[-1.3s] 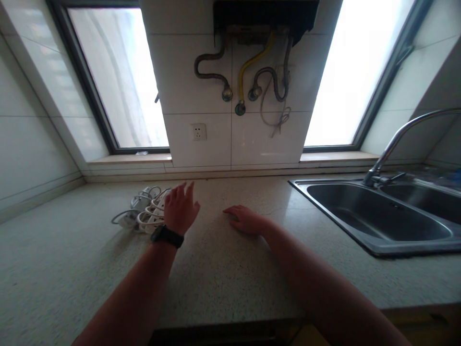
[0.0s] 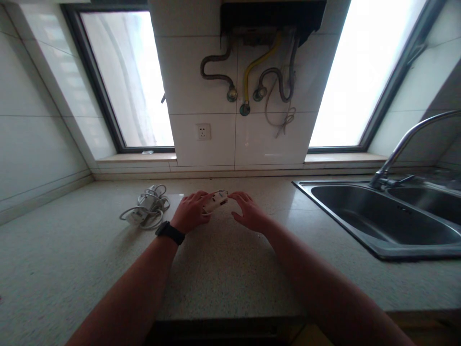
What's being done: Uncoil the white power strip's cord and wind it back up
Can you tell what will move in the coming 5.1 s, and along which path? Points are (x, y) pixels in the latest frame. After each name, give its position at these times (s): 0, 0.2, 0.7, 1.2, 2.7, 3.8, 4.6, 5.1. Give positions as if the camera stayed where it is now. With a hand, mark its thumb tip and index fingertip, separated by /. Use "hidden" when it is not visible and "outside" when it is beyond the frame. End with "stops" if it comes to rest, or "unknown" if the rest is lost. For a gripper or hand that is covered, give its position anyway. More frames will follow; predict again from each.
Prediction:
white power strip with cord: (207, 203) (223, 210) (223, 207) (224, 197) (240, 185) (238, 185) (213, 187) (208, 192)
left hand: (208, 216)/(214, 194) (218, 224)/(227, 201) (223, 223)/(222, 190) (212, 205)/(206, 185) (210, 199)/(204, 183) (230, 210)/(225, 188) (220, 198)/(224, 186) (204, 188)/(214, 187)
right hand: (234, 214)/(228, 197) (229, 225)/(224, 196) (227, 221)/(231, 197) (230, 212)/(238, 190) (251, 186)/(240, 192) (249, 188)/(237, 193) (227, 205)/(225, 187) (229, 205)/(228, 186)

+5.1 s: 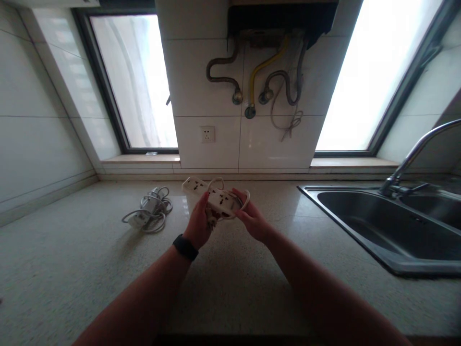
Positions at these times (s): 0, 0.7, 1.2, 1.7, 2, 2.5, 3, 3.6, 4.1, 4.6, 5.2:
white power strip with cord: (212, 197) (196, 193) (209, 199) (223, 210) (212, 202) (186, 199) (183, 200) (197, 208) (215, 219) (195, 202) (199, 212)
left hand: (208, 193)/(218, 192) (198, 189)/(203, 189) (211, 196)/(214, 192) (228, 213)/(229, 203) (213, 196)/(220, 194) (182, 192)/(195, 186) (178, 192)/(193, 186) (194, 198)/(214, 197) (218, 211)/(228, 213) (193, 194)/(194, 195) unknown
right hand: (234, 211)/(233, 191) (259, 201)/(255, 190) (251, 208)/(251, 189) (234, 210)/(229, 194) (245, 200)/(243, 200) (284, 180)/(281, 190) (273, 186)/(271, 195) (255, 196)/(260, 197) (229, 225)/(229, 213) (253, 200)/(257, 201) (243, 206)/(252, 206)

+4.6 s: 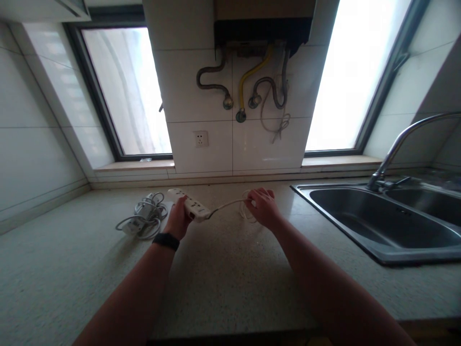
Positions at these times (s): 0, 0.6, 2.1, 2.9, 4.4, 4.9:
white power strip with cord: (189, 205) (194, 215) stops
right hand: (246, 200)/(250, 201) (237, 206)/(245, 206) (266, 179)/(268, 182) (248, 202)/(241, 190) (301, 175)/(306, 173) unknown

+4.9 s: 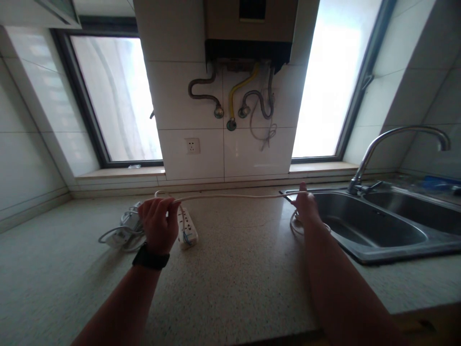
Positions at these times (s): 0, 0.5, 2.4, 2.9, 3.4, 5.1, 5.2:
left hand: (178, 205)/(174, 203) (178, 204)/(175, 202) (141, 201)/(148, 203) unknown

